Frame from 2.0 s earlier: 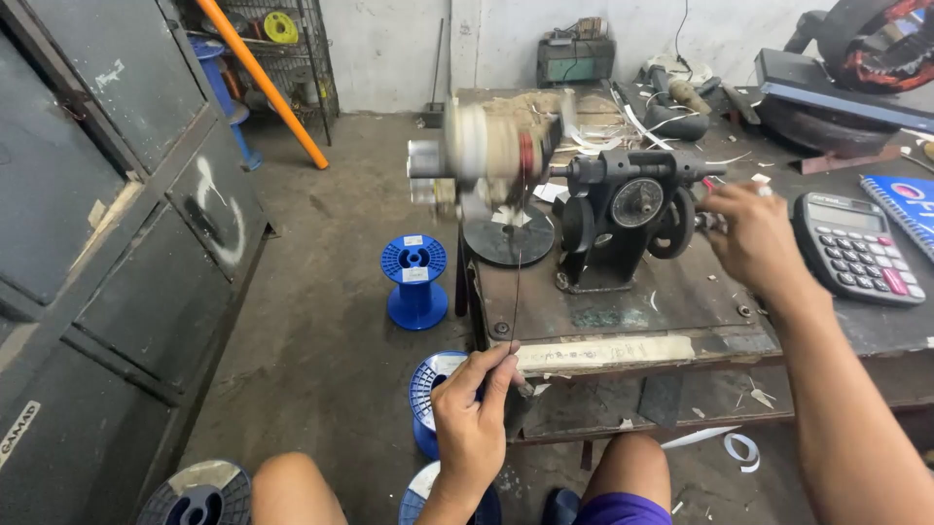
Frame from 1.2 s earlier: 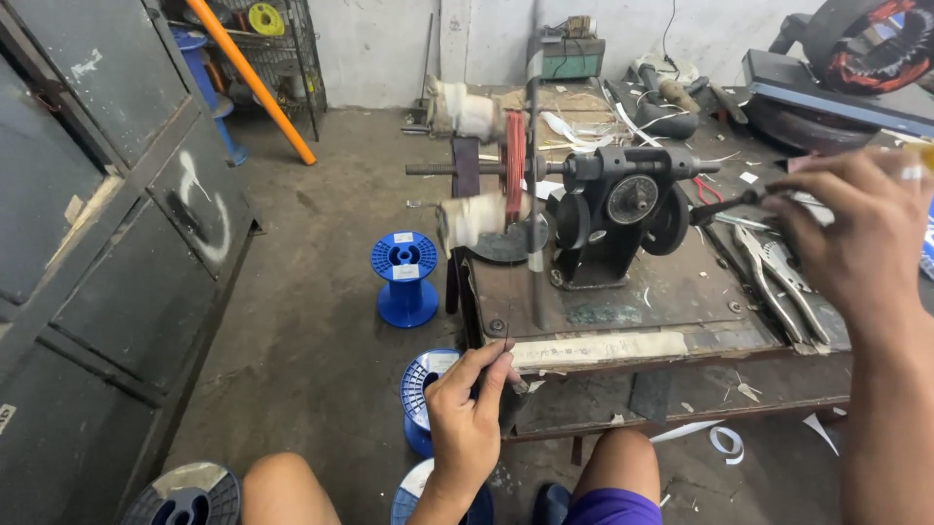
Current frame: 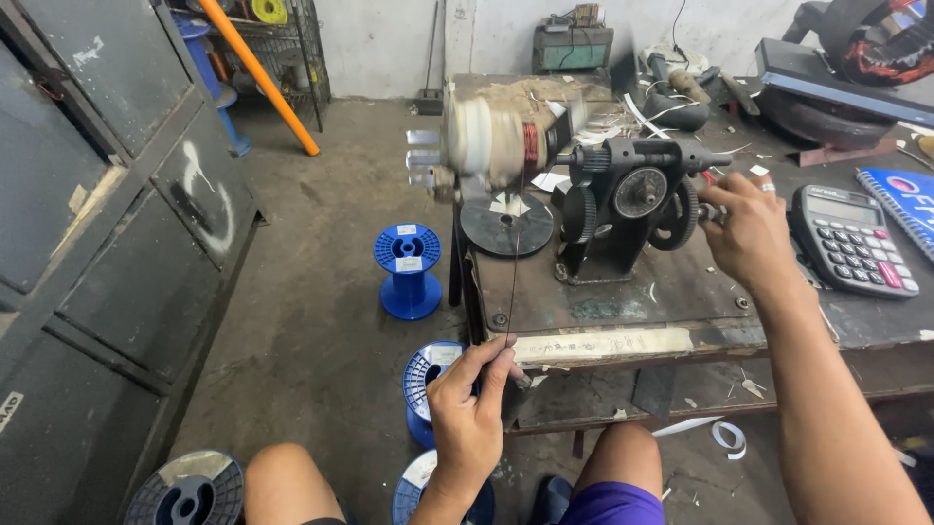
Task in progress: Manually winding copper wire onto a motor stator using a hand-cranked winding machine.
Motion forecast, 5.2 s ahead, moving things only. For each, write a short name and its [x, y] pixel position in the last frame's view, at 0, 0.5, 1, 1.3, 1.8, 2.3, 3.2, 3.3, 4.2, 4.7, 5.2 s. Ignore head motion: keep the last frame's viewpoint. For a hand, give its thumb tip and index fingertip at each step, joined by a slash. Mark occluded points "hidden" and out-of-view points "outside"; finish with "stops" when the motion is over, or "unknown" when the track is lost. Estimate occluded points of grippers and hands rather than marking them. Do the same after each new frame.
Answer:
black metal crank handle: [708, 213] [701, 248] [739, 223] [737, 195] [713, 171] [713, 212] [712, 247] [718, 247] [736, 183] [710, 174] [708, 183]
taped coil former with copper windings: [493, 146] [484, 160] [488, 155] [486, 160] [489, 153] [485, 156] [486, 163] [492, 144] [490, 168] [487, 168] [481, 140]
right hand: [700, 223]/[698, 194] [705, 280]/[707, 264] [773, 229]/[790, 218] [776, 180]/[781, 179] [703, 176]/[713, 172] [688, 238]/[698, 232] [724, 274]/[726, 263] [739, 274]/[738, 262] [776, 171]/[767, 166] [721, 160]/[716, 150] [714, 169]/[705, 172]

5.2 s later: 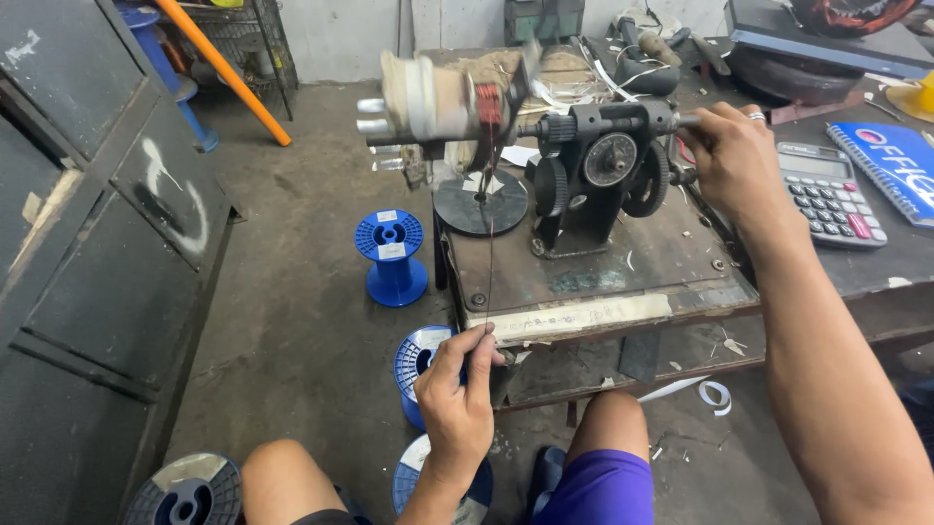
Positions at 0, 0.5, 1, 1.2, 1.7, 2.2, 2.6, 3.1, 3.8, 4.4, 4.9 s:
black metal crank handle: [680, 146] [677, 177] [672, 181] [673, 185] [671, 189] [674, 207] [678, 208] [686, 205] [700, 192] stops
taped coil former with copper windings: [448, 117] [442, 121] [441, 136] [439, 140] [441, 128] [442, 139] [446, 136] [443, 124] [444, 139] stops
right hand: [685, 132]/[677, 135] [675, 181]/[665, 177] [655, 216]/[664, 209] [659, 221]/[669, 211] [661, 227]/[672, 213] [692, 241]/[683, 222] [687, 232]/[684, 224] [716, 229]/[705, 221] [745, 192]/[722, 189] [762, 206]/[725, 186] [751, 187]/[723, 184]

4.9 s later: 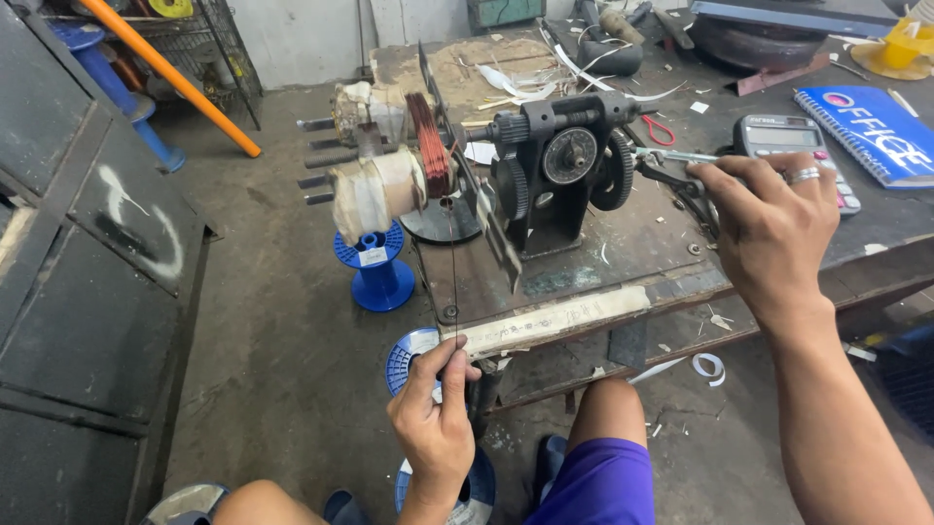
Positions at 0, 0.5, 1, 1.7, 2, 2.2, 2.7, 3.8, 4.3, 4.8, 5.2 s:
black metal crank handle: [667, 176] [671, 162] [671, 155] [670, 151] [672, 160] stops
copper wire strand: [455, 295] [453, 294] [449, 295] [451, 295] [451, 295] [452, 300] [458, 282] [329, 124] [392, 204] [420, 294] [436, 301]
left hand: [457, 359]/[463, 341] [457, 357]/[462, 339] [453, 355]/[456, 337] [454, 362]/[460, 344] [457, 363]/[462, 343] [459, 367]/[464, 348] [477, 380]/[479, 366] outside [412, 227]/[397, 219] [424, 341]/[432, 332] [442, 362]/[452, 349]
right hand: [720, 172]/[692, 171] [719, 150]/[698, 142] [708, 136]/[694, 126] [713, 144]/[696, 113] [709, 167]/[710, 99] [703, 211]/[720, 177] [437, 280]/[436, 224] [459, 289]/[480, 212] [466, 284]/[469, 216] [480, 289]/[482, 219] [748, 179]/[727, 131]

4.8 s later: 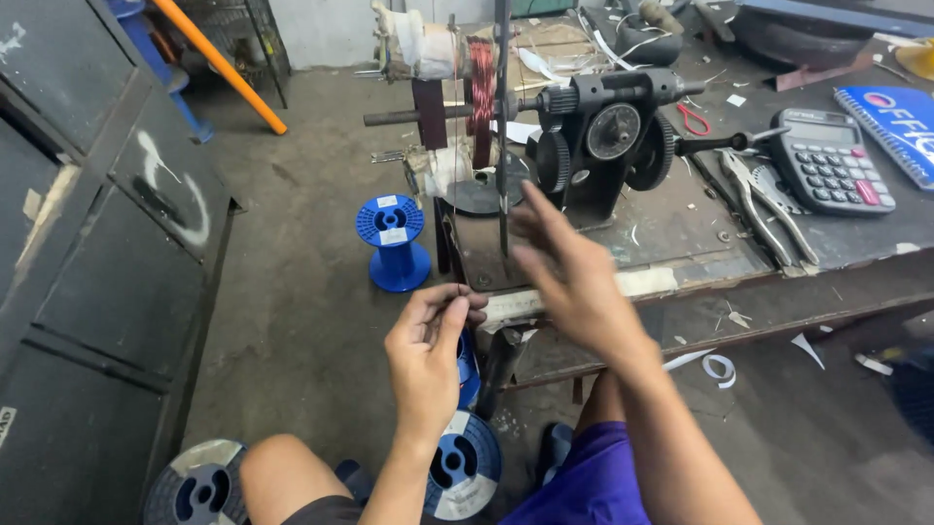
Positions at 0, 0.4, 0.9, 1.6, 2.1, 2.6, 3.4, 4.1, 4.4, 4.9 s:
black metal crank handle: [709, 144] [709, 144] [712, 139] [692, 110] [687, 152] [716, 158] [717, 177] [710, 181] [693, 105] [708, 181]
copper wire strand: [460, 255] [472, 265] [474, 272] [475, 270] [475, 269] [469, 269] [470, 265] stops
taped coil former with copper windings: [445, 112] [445, 112] [451, 109] [453, 113] [462, 99] [453, 116] [455, 116] [455, 110] [457, 114] [459, 100]
left hand: [461, 300]/[468, 293] [475, 322]/[484, 312] [476, 328]/[486, 318] [475, 326]/[487, 316] [471, 324]/[485, 315] [469, 322]/[484, 311] [468, 318]/[483, 309] [465, 312]/[483, 307] stops
right hand: [517, 254]/[525, 186] [789, 162]/[772, 113] [776, 128]/[752, 123] [725, 86]/[713, 79] [689, 162]/[694, 164] [763, 157]/[749, 163] [754, 193]/[747, 174] [748, 208]/[735, 194] [719, 89]/[724, 75] [746, 208]/[731, 189]

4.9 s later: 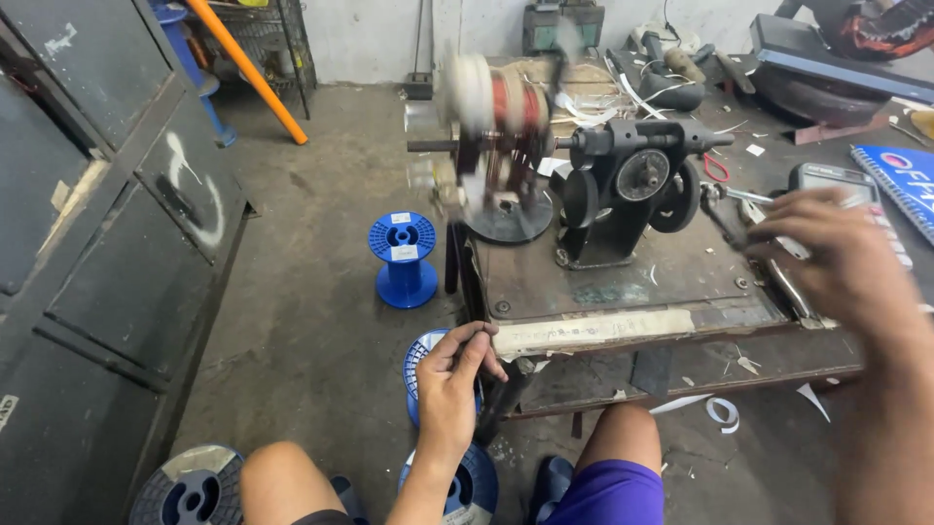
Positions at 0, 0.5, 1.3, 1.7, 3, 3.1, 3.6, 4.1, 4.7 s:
black metal crank handle: [727, 226] [712, 147] [728, 163] [705, 215] [730, 162] [714, 155] [702, 210] [738, 186] [709, 172]
taped coil former with copper windings: [492, 131] [486, 131] [492, 136] [489, 135] [490, 142] [486, 144] [485, 128] [491, 133] [491, 152]
right hand: [763, 255]/[749, 235] [713, 146]/[725, 130] [755, 146]/[768, 132] [697, 252]/[694, 232] [765, 138]/[777, 127] [742, 134]/[752, 123] [690, 237]/[697, 229] [776, 182]/[788, 165] [741, 188]/[693, 161]

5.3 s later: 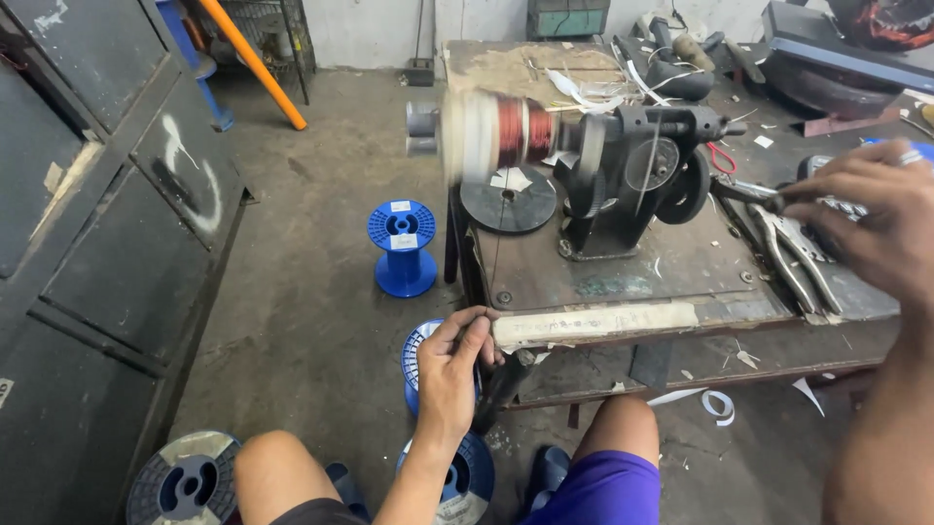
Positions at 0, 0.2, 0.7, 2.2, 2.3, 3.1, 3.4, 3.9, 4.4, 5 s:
black metal crank handle: [749, 197] [746, 161] [718, 186] [718, 146] [711, 153] [735, 150] [714, 182] [743, 164] [707, 192] [731, 151]
taped coil former with copper windings: [493, 131] [491, 133] [485, 123] [487, 126] [489, 123] [492, 120] [490, 110] [486, 131] [486, 133] [489, 116]
right hand: [779, 209]/[785, 198] [779, 147]/[791, 131] [697, 207]/[709, 201] [737, 120]/[748, 113] [721, 159]/[722, 151] [768, 129]/[786, 116] [704, 197]/[701, 168] [786, 146]/[795, 137] [688, 226]/[696, 222] [769, 123]/[778, 125]

